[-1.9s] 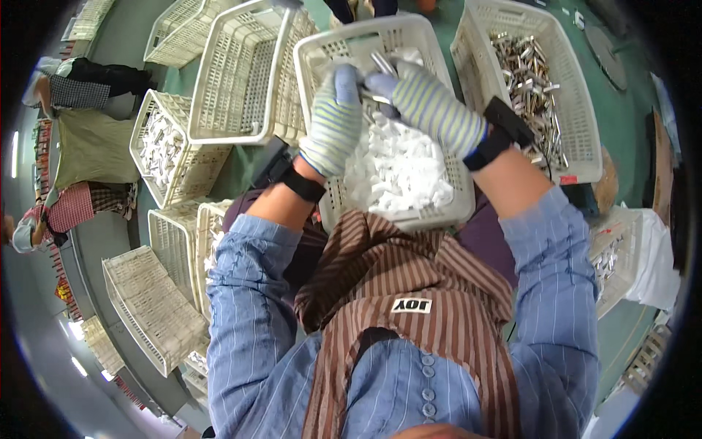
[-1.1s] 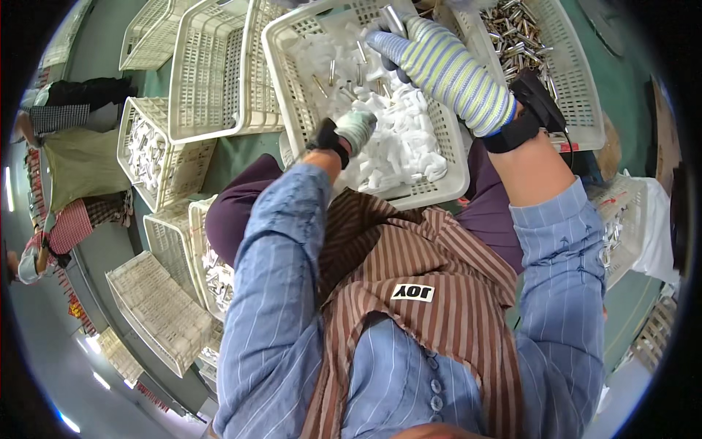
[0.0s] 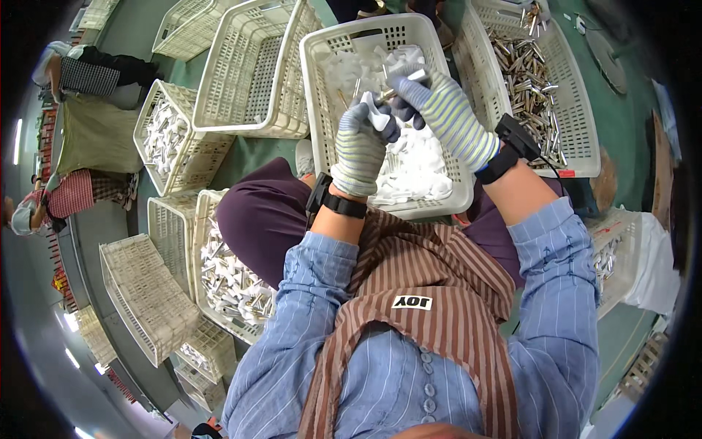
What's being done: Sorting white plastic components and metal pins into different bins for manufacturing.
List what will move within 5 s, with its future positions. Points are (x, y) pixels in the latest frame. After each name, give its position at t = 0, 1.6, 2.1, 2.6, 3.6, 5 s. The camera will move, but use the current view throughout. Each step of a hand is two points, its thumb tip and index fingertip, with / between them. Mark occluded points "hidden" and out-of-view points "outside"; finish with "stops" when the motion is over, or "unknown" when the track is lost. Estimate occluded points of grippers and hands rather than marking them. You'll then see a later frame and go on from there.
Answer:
bunch of metal pins: (412, 78) (364, 131) hidden hidden hidden (403, 111)
white plastic piece: (375, 113) (355, 120) (368, 130) (373, 128) hidden hidden
left hand: (358, 99)/(378, 100) (333, 106)/(358, 118) (347, 114)/(366, 124) (357, 119)/(370, 126) (405, 159)/(400, 158) (381, 161)/(375, 157)
right hand: (397, 80)/(390, 84) (374, 137)/(378, 129) (371, 139)/(381, 158) (383, 118)/(390, 113) (424, 67)/(423, 63) (396, 117)/(398, 108)

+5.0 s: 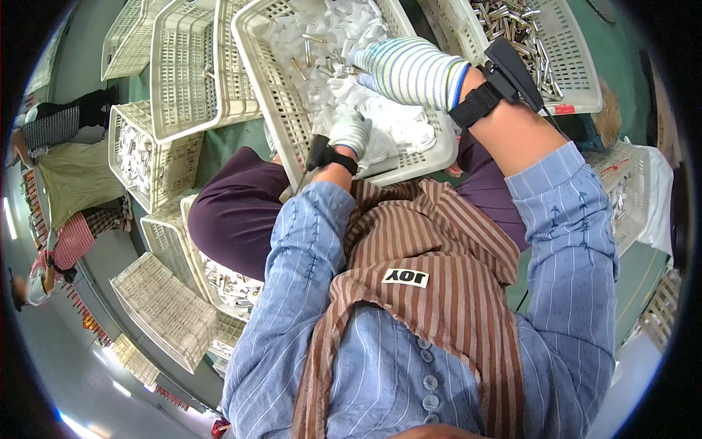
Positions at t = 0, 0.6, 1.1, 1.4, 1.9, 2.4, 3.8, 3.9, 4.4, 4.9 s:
bunch of metal pins: (354, 69) (357, 52) (334, 59) (321, 75) (324, 85) hidden hidden hidden hidden hidden
white plastic piece: hidden hidden (323, 62) (307, 76) (312, 77) (330, 87) hidden hidden hidden hidden
white plastic piece: hidden hidden hidden hidden hidden hidden hidden hidden (365, 88) (344, 80)
left hand: (354, 120)/(347, 117) (387, 147)/(382, 138) (314, 61)/(328, 54) (272, 66)/(311, 62) (289, 74)/(328, 79) (309, 77)/(335, 87) (370, 118)/(367, 115) (371, 110)/(370, 109) (350, 79)/(346, 69) (326, 80)/(334, 58)
right hand: (346, 79)/(348, 67) (360, 60)/(366, 47) (348, 65)/(352, 55) (339, 84)/(340, 70) (333, 97)/(339, 86) (329, 99)/(347, 116) outside/(332, 4) outside/(346, 6) (350, 61)/(351, 57) (357, 6)/(351, 13)

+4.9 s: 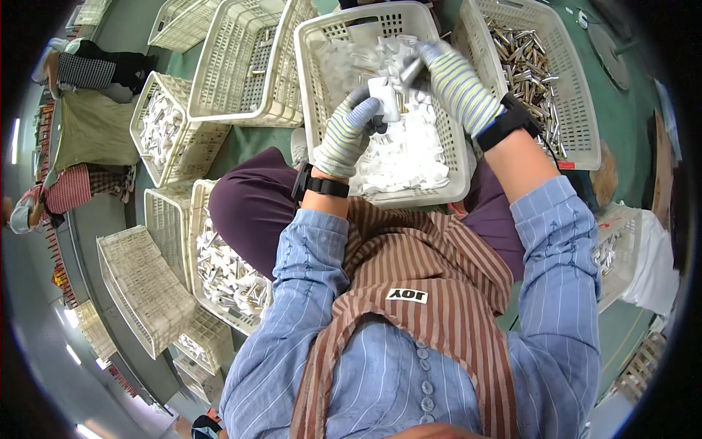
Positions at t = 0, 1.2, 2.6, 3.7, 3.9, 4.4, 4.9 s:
white plastic piece: (388, 104) (379, 85) hidden hidden hidden hidden hidden
white plastic piece: (377, 89) (359, 78) (358, 87) (379, 112) (371, 103) (376, 117) (230, 54)
metal pin: (412, 70) (397, 83) hidden hidden hidden hidden hidden
left hand: (375, 100)/(384, 84) (333, 84)/(351, 78) (342, 79)/(358, 68) (368, 102)/(379, 107) (359, 96)/(375, 100) (368, 105)/(377, 108) (254, 64)/(273, 54)
right hand: (415, 45)/(407, 50) (374, 98)/(383, 90) (374, 93)/(372, 78) (371, 123)/(381, 137) (368, 110)/(379, 129) (376, 123)/(384, 129) (428, 41)/(418, 47)

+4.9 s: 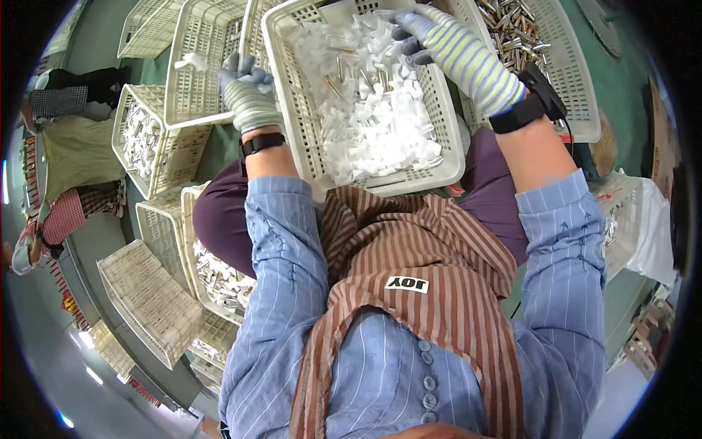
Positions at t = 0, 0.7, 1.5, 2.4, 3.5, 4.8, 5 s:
white plastic piece: hidden hidden (343, 107) (314, 99) hidden hidden hidden
left hand: (218, 67)/(237, 52) (381, 115)/(379, 113) (306, 77)/(342, 70) (282, 79)/(313, 97) (336, 90)/(363, 119) outside (245, 0)/(273, 3)
right hand: (401, 17)/(391, 24) (413, 9)/(395, 17) (366, 65)/(361, 73) (348, 100)/(354, 94) (358, 118)/(372, 134) (401, 83)/(400, 83) (386, 82)/(386, 81)

